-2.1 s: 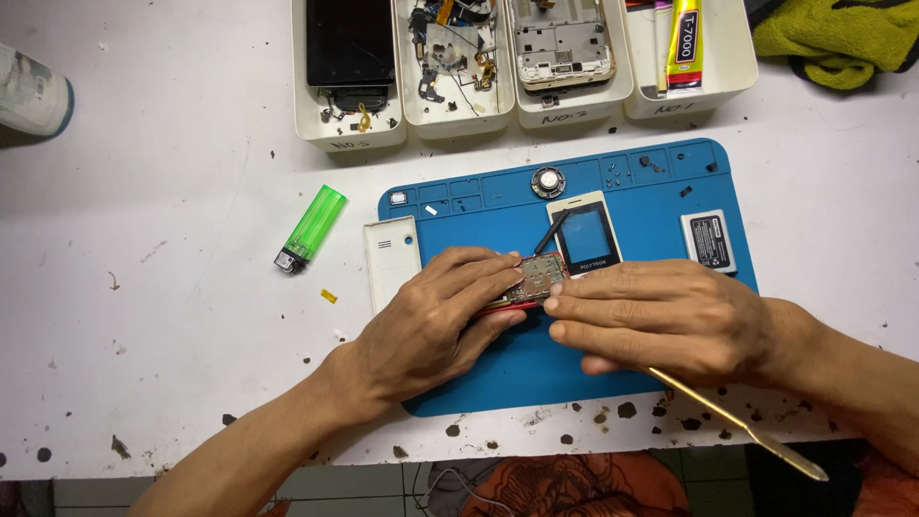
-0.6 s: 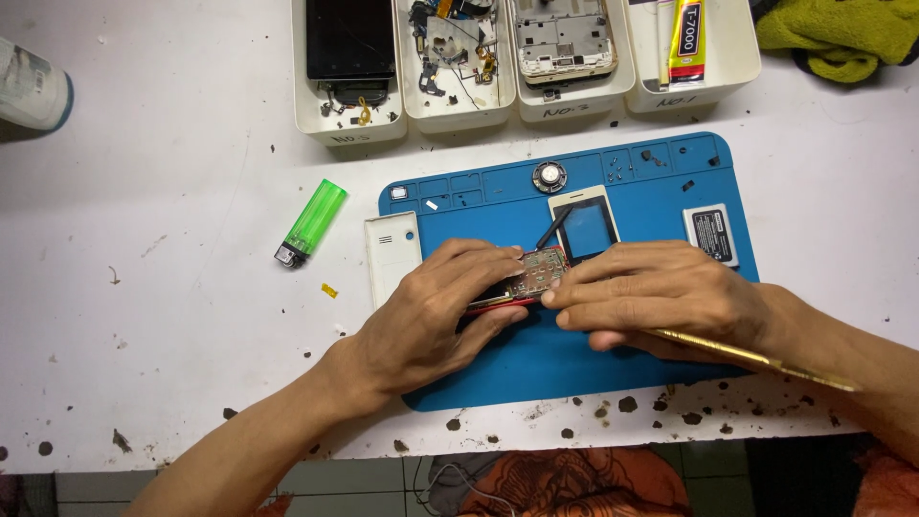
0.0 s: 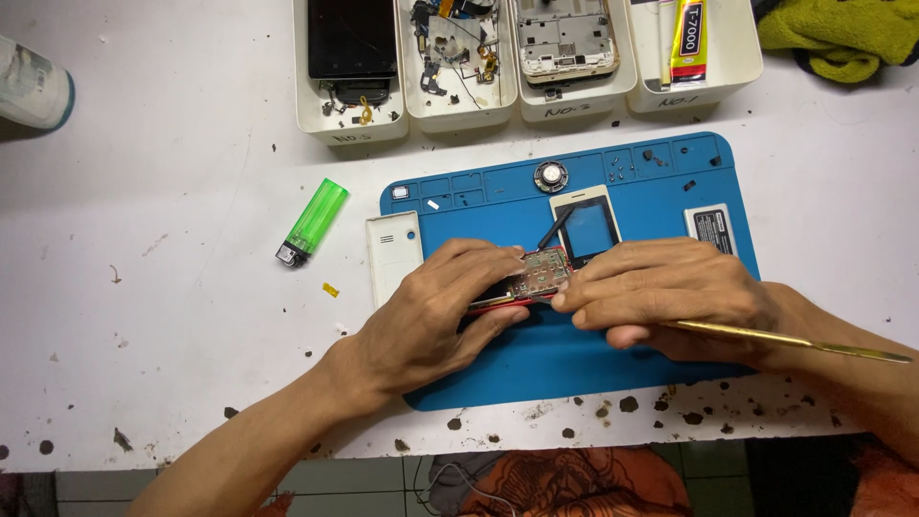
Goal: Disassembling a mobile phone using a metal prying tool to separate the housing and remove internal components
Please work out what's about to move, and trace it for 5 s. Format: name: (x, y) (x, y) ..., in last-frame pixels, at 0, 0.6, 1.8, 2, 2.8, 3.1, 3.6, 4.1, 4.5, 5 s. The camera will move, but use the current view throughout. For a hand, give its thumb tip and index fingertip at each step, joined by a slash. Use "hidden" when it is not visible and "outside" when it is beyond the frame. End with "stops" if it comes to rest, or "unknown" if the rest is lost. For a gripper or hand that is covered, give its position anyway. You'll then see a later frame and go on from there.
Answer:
gold metal prying tool: (725, 330) (684, 365) (667, 365) (659, 371) (659, 369) (656, 369) (649, 388) (614, 425) (652, 377) (656, 353)
left hand: (527, 315)/(525, 265) (525, 314)/(526, 266) (520, 313)/(521, 262) (508, 343)/(526, 260) (479, 337)/(494, 277) stops
right hand: (613, 347)/(576, 325) (575, 359)/(552, 330) (558, 362)/(535, 334) (559, 367)/(535, 340) (558, 367)/(531, 339) (555, 369)/(528, 339) (549, 375)/(526, 343) (548, 393)/(517, 366) (552, 368)/(529, 343) (561, 362)/(529, 337)

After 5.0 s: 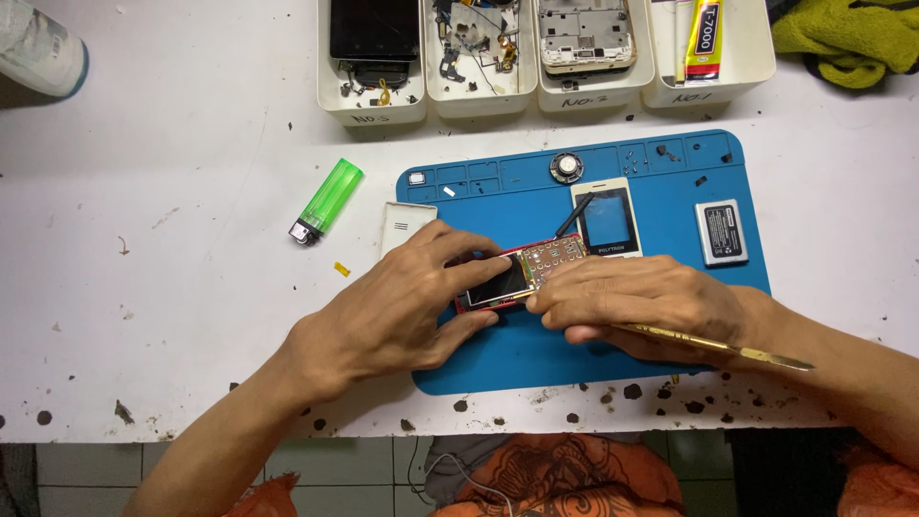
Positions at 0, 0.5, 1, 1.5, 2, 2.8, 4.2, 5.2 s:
gold metal prying tool: (671, 335) (668, 345) (664, 352) (664, 358) (630, 402) (678, 334) (680, 327) (659, 379)
right hand: (576, 342)/(545, 318) (567, 348)/(540, 321) (563, 353)/(541, 330) (563, 352)/(539, 324) (576, 368)/(533, 344) (573, 343)/(547, 319) (564, 336)/(540, 317) (549, 356)/(531, 325)

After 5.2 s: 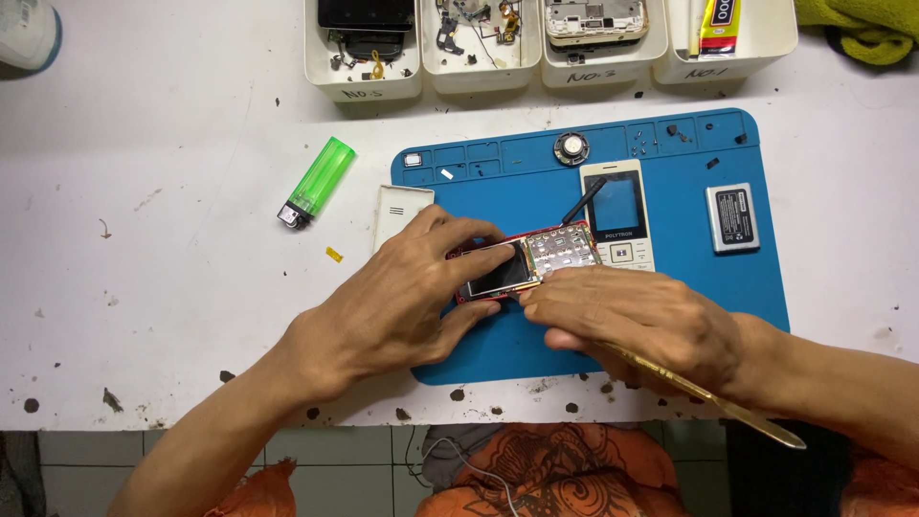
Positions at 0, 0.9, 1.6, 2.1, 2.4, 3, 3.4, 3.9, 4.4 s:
gold metal prying tool: (665, 373) (789, 363) (635, 203) (689, 266) (695, 265) (674, 254) (672, 244) (641, 255) (701, 210)
red phone housing: (526, 263) (533, 264) (540, 275) (549, 227) (553, 213) (540, 206) (526, 202) (506, 183) (526, 204)
phone circuit board with screen: (528, 260) (535, 261) (542, 274) (553, 235) (556, 222) (543, 214) (529, 210) (511, 192) (529, 211)
left hand: (494, 309)/(515, 253) (496, 311)/(523, 235) (497, 312)/(533, 237) (505, 220)/(510, 129) (522, 210)/(519, 110) (516, 203)/(519, 106) (500, 194)/(498, 106) (484, 182)/(470, 90) (502, 197)/(490, 105)
right hand: (549, 347)/(531, 316) (652, 352)/(610, 321) (613, 255)/(593, 204) (624, 256)/(605, 251) (625, 248)/(610, 245) (623, 240)/(609, 245) (643, 240)/(631, 249) (620, 257)/(608, 243) (632, 216)/(606, 197)

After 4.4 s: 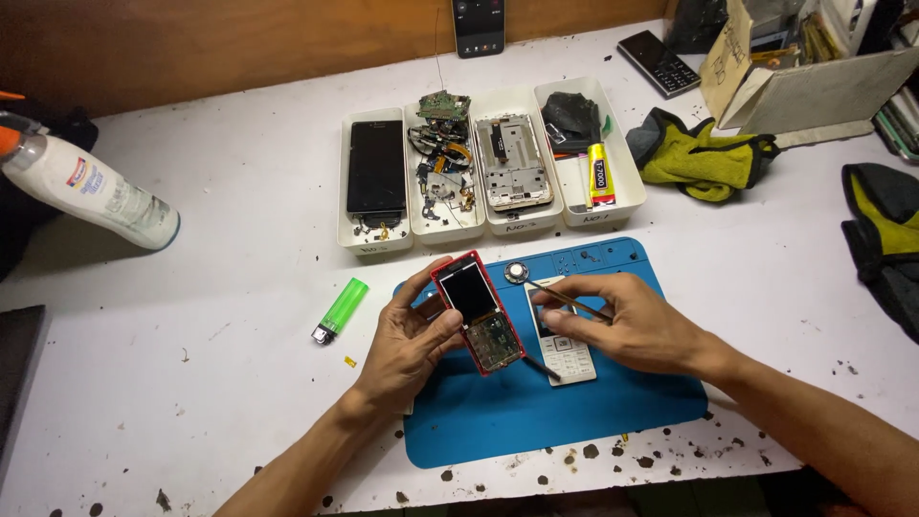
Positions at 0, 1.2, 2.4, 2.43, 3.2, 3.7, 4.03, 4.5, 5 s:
gold metal prying tool: (589, 309) (534, 300) (537, 304) (538, 304) (640, 271) (650, 283) (646, 288) (644, 310) (643, 297)
red phone housing: (478, 314) (496, 322) stops
phone circuit board with screen: (481, 319) (497, 326) stops
left hand: (460, 311)/(450, 255) (466, 310)/(477, 282) (471, 330)/(467, 278) (470, 330)/(467, 276) (476, 334)/(477, 290) (477, 335)/(474, 292) (479, 335)/(475, 292) (480, 336)/(474, 293) (480, 339)/(469, 282)
right hand: (545, 316)/(530, 305) (528, 324)/(507, 336) (529, 331)/(506, 341) (529, 332)/(507, 341) (601, 276)/(569, 271) (592, 294)/(581, 284) (582, 300)/(571, 290) (574, 320)/(566, 302) (577, 303)/(569, 298)

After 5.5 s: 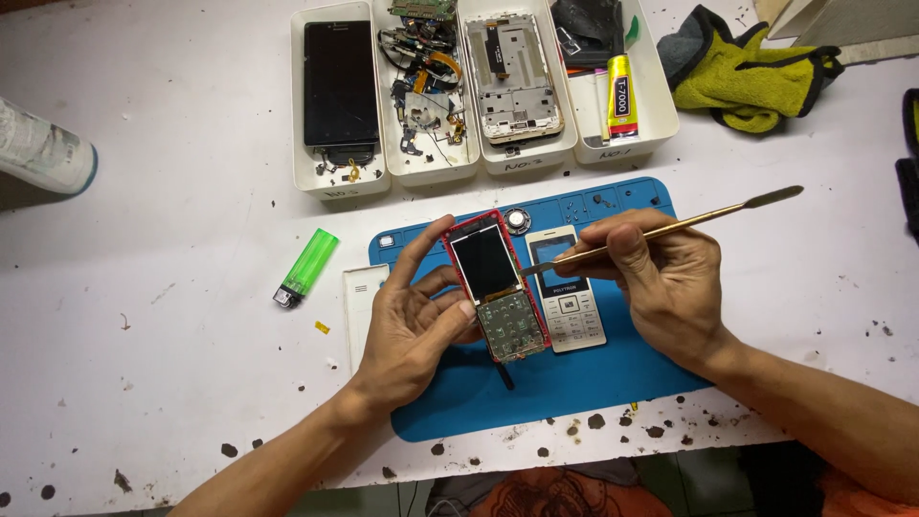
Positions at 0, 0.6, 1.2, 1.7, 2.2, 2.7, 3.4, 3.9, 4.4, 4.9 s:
gold metal prying tool: (662, 230) (640, 224) (689, 294) (690, 286) (674, 323) (672, 240) (695, 196) (674, 208) (701, 210) (693, 230)
left hand: (471, 303)/(450, 219) (472, 304)/(445, 221) (476, 309)/(455, 227) (478, 307)/(457, 227) (485, 314)/(464, 234) (482, 314)/(460, 236) (476, 308)/(455, 226) (476, 311)/(467, 243) (478, 313)/(473, 246) (482, 315)/(475, 250)
right hand: (616, 234)/(587, 240) (613, 219)/(581, 231) (605, 296)/(587, 271) (606, 288)/(585, 264) (583, 315)/(571, 282) (608, 249)/(580, 250) (657, 205)/(622, 217) (663, 210)/(586, 248) (636, 216)/(615, 206) (621, 241)/(603, 229)

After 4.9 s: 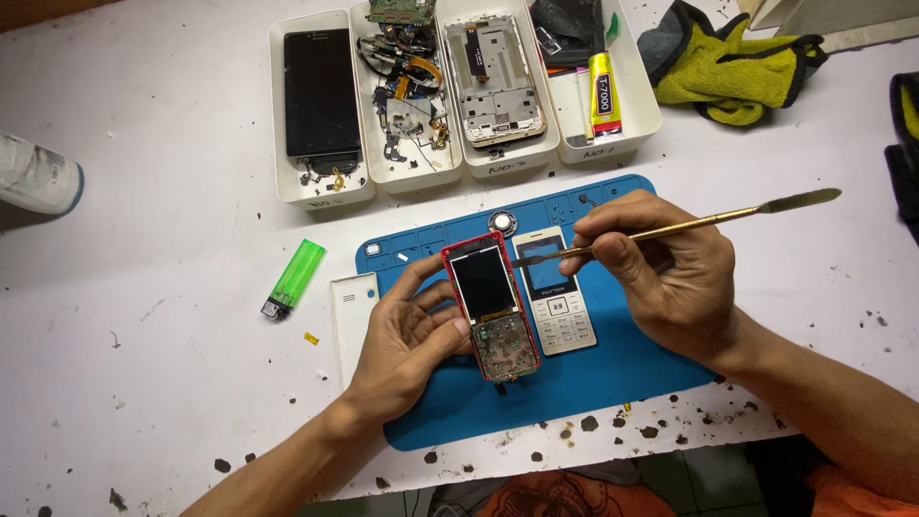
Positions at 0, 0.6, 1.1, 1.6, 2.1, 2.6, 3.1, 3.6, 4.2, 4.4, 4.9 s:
gold metal prying tool: (672, 230) (678, 252) (670, 283) (650, 215) (658, 189) (564, 364) (584, 395) (605, 391) (651, 350) (724, 291) (699, 234)
red phone housing: (491, 306) (491, 309) (491, 308) (489, 310) (488, 307) (489, 309) (487, 311) (475, 320) (490, 313) (487, 303) (474, 302)
phone circuit board with screen: (494, 313) (494, 315) (494, 315) (490, 316) (491, 313) (493, 315) (499, 316) (508, 317) (523, 287) (543, 256) (553, 222)
left hand: (468, 322)/(459, 255) (469, 322)/(460, 255) (467, 323)/(461, 256) (467, 320)/(462, 256) (465, 319)/(459, 253) (466, 321)/(459, 256) (470, 321)/(461, 253) (470, 324)/(462, 256) (468, 321)/(459, 252) (465, 317)/(454, 250) (442, 319)/(425, 239)
right hand: (600, 243)/(583, 231) (591, 268)/(577, 253) (583, 283)/(572, 267) (590, 233)/(574, 222) (617, 202)/(590, 197) (531, 396)/(501, 296) (533, 383)/(517, 318) (544, 388)/(528, 316) (577, 326)/(547, 274) (619, 267)/(577, 241) (634, 200)/(573, 220)

